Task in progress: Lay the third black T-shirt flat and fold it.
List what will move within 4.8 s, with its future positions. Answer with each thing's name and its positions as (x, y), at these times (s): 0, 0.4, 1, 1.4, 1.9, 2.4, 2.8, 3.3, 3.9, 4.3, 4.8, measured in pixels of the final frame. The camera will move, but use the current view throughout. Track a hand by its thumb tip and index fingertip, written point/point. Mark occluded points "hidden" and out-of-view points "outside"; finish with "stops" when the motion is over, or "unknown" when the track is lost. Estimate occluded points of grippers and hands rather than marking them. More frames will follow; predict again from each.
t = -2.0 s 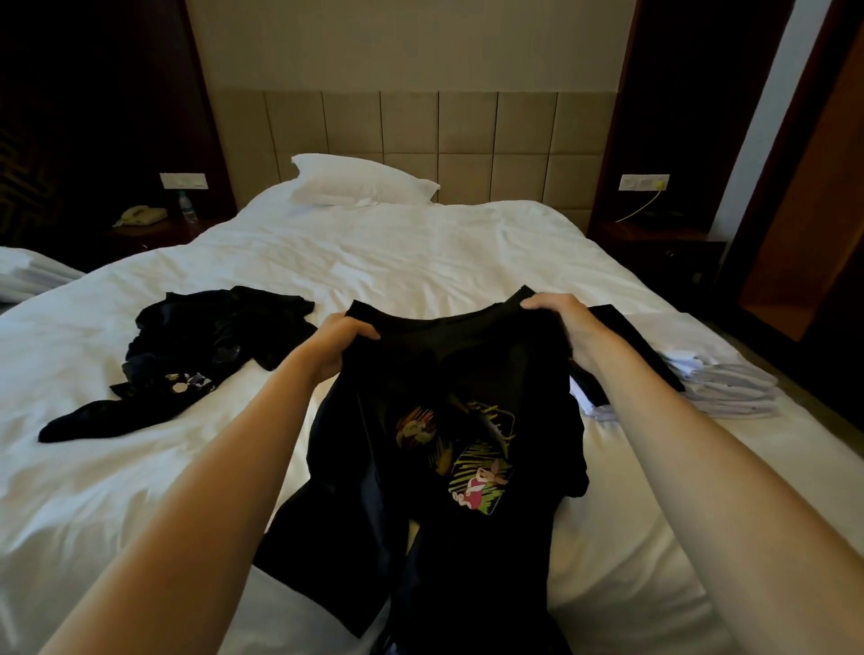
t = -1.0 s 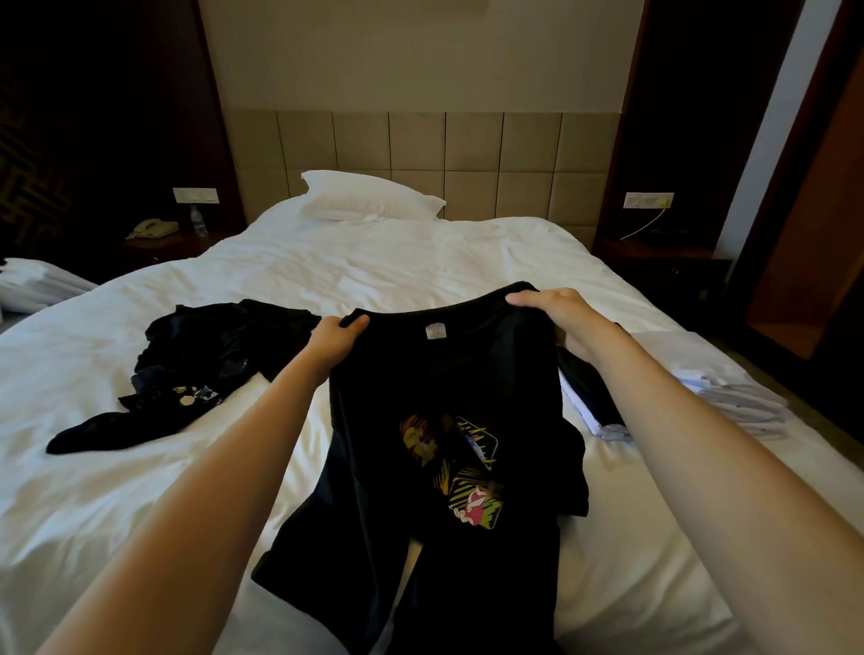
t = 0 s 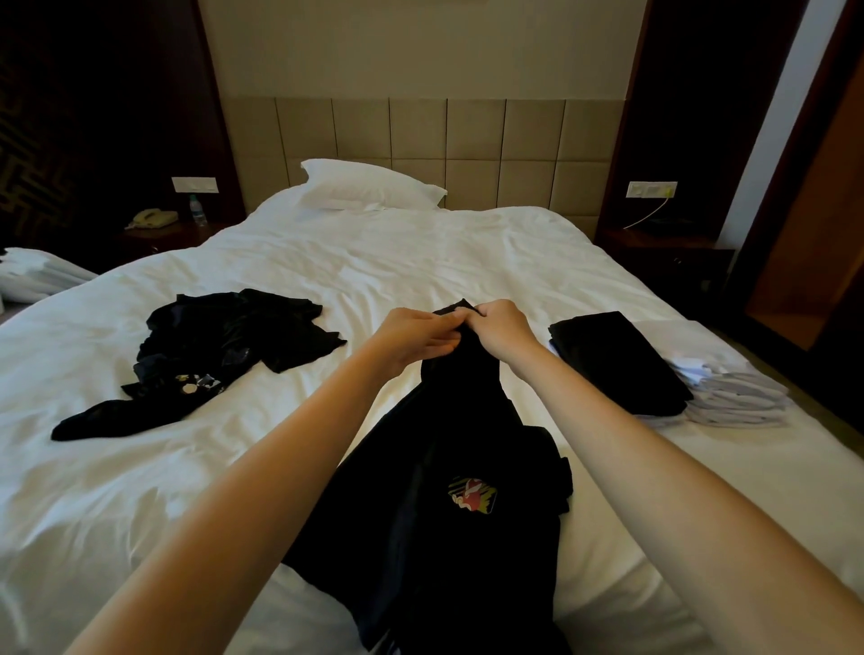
black T-shirt with colorful print: (452, 486) (454, 489) (458, 479) (463, 481) (488, 462) (486, 457) (471, 472) (466, 486) (467, 470) (472, 460) (453, 452)
left hand: (462, 312)/(457, 327) (464, 321)/(466, 327) (464, 287)/(458, 303) (463, 280)/(441, 298) (405, 262)/(411, 276) (377, 250)/(388, 266) (375, 286)/(377, 304) (390, 324)/(376, 348) (405, 309)/(404, 313) (388, 285)/(385, 293) (369, 278)/(365, 282)
right hand: (458, 307)/(483, 326) (466, 321)/(467, 336) (465, 313)/(486, 302) (475, 334)/(485, 336) (506, 327)/(523, 334) (520, 358)/(545, 354) (459, 392)/(458, 404) (456, 362)/(450, 361) (470, 369)/(472, 346) (488, 342)/(493, 356) (520, 381)/(522, 374)

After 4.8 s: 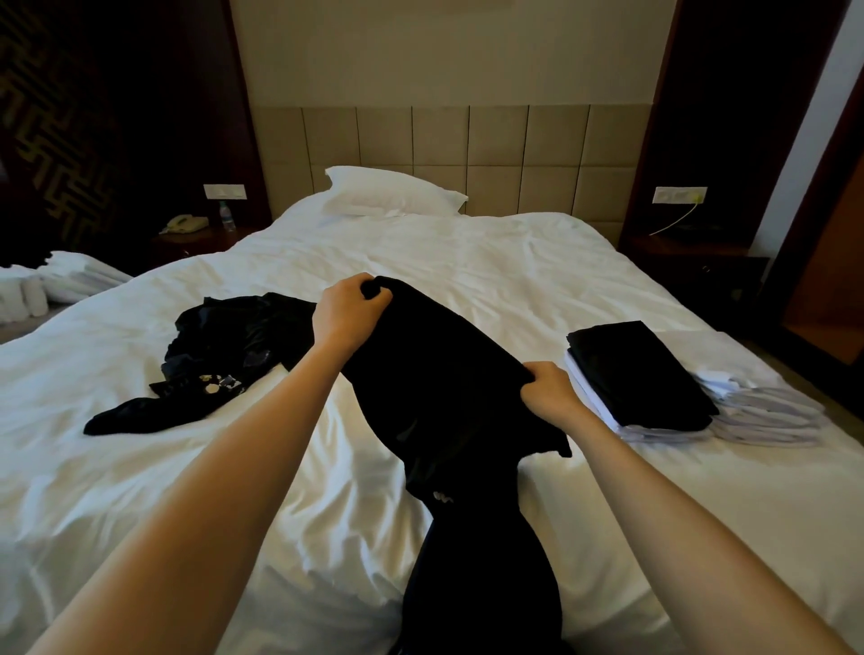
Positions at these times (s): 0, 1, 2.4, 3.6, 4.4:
black T-shirt with colorful print: (463, 459) (457, 440) (455, 263) (455, 409) (459, 411)
left hand: (383, 284)/(379, 288) (371, 253)/(364, 253) outside (427, 260)/(418, 264) (432, 305)/(412, 303)
right hand: (534, 390)/(535, 383) (496, 325)/(498, 329) (676, 58)/(661, 48) (559, 290)/(561, 284) (529, 339)/(527, 326)

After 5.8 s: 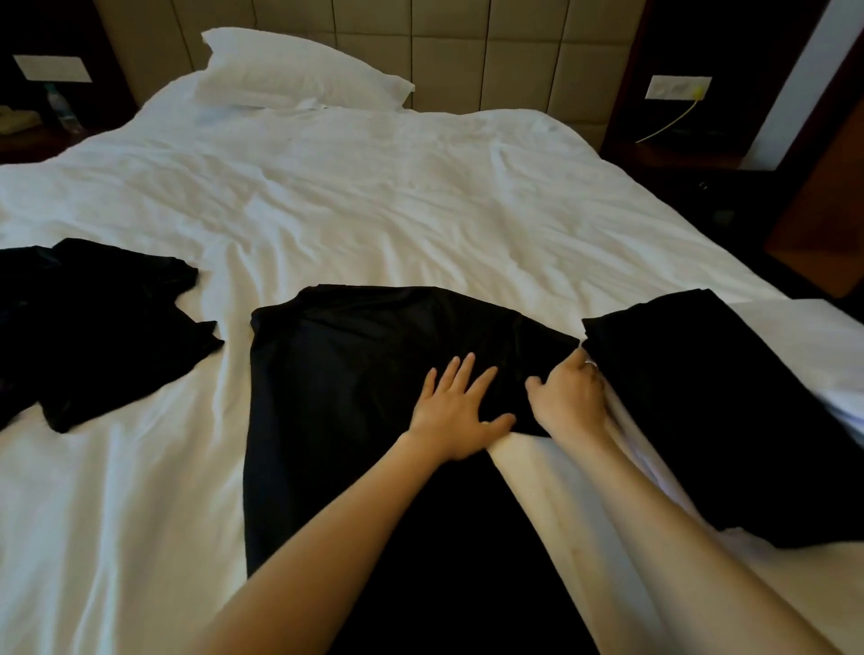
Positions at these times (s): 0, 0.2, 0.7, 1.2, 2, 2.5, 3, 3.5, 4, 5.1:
black T-shirt with colorful print: (398, 479) (395, 490) (409, 499) (413, 490) (409, 494) (389, 476) (383, 475) (383, 472) (388, 474) outside
left hand: (509, 412)/(491, 361) (510, 415)/(503, 365) (476, 413)/(495, 372) (451, 415)/(483, 371) (473, 413)/(495, 372) (530, 388)/(533, 344) (537, 374)/(541, 394) (566, 383)/(555, 350) (525, 419)/(550, 400) outside
right hand: (536, 376)/(585, 351) (541, 349)/(588, 346) (540, 347)/(549, 385) (588, 356)/(580, 384) (534, 341)/(548, 349) (578, 307)/(553, 299) (564, 344)/(564, 332) (594, 295)/(579, 296) (526, 341)/(525, 314) outside

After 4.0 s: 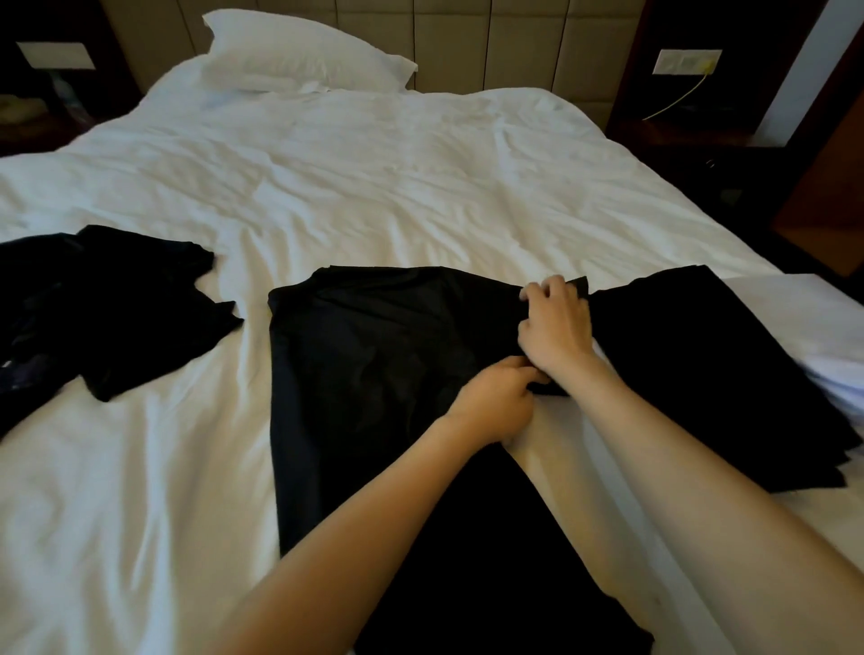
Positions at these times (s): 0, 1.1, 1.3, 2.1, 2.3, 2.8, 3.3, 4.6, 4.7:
black T-shirt with colorful print: (398, 439) (403, 577) outside outside outside outside outside (421, 464) (413, 463)
left hand: (525, 386)/(548, 369) outside/(449, 638) outside outside outside outside outside (392, 341)/(393, 324) (375, 319)/(378, 302)
right hand: (527, 315)/(525, 290) outside outside outside outside (473, 602)/(474, 565) (575, 619)/(561, 639) (463, 325)/(471, 300) (437, 326)/(458, 297)

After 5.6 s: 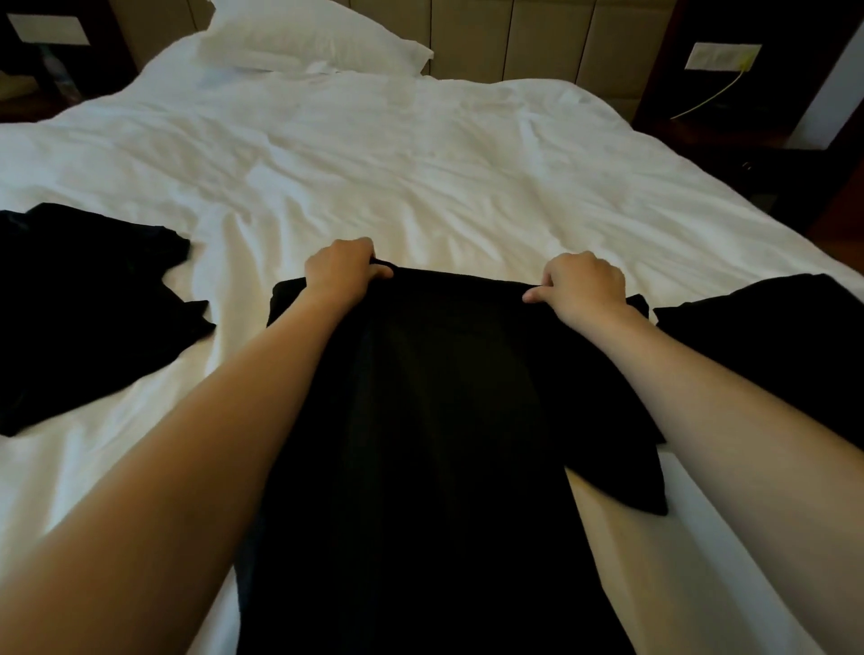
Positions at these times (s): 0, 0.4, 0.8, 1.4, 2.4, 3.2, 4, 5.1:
black T-shirt with colorful print: (425, 479) (419, 474) (423, 479) (411, 413) (410, 414) (406, 400) (417, 407) (422, 419)
left hand: (383, 262)/(363, 258) (376, 267)/(346, 262) (368, 275)/(328, 283) (336, 201)/(301, 187) (501, 280)/(490, 245) (527, 234)/(535, 234) (437, 254)/(428, 235) (354, 282)/(338, 255)
right hand: (520, 290)/(549, 292) (569, 336)/(607, 318) (570, 338)/(599, 319) (567, 250)/(575, 216) (581, 282)/(605, 286) (590, 284)/(594, 285) (526, 264)/(582, 256) (565, 274)/(588, 220)

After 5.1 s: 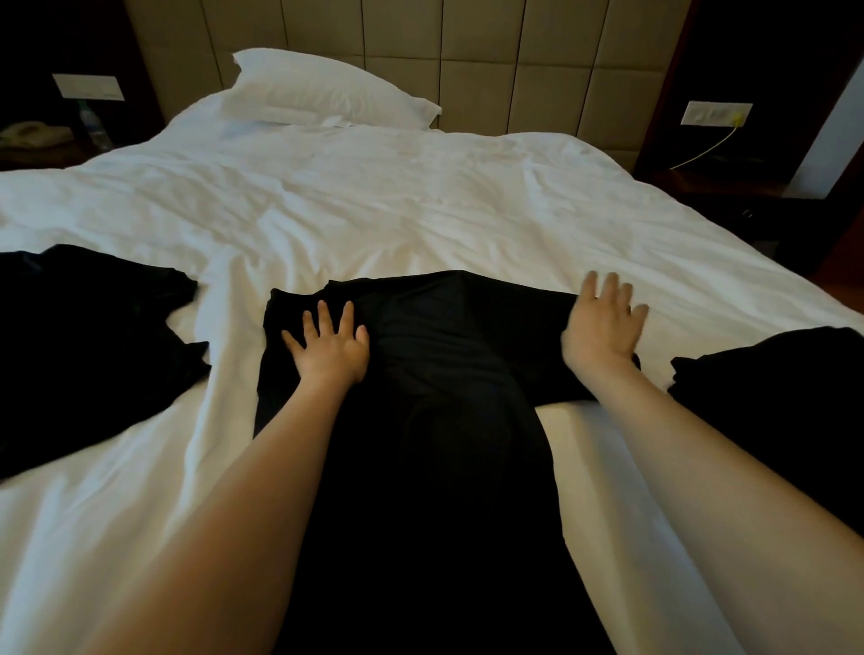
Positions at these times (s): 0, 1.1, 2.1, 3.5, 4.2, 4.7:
black T-shirt with colorful print: (425, 473) (421, 587) outside outside outside outside
left hand: (359, 326)/(343, 299) (305, 543)/(299, 478) unknown
right hand: (574, 321)/(596, 268) (510, 583)/(532, 496) outside outside outside outside

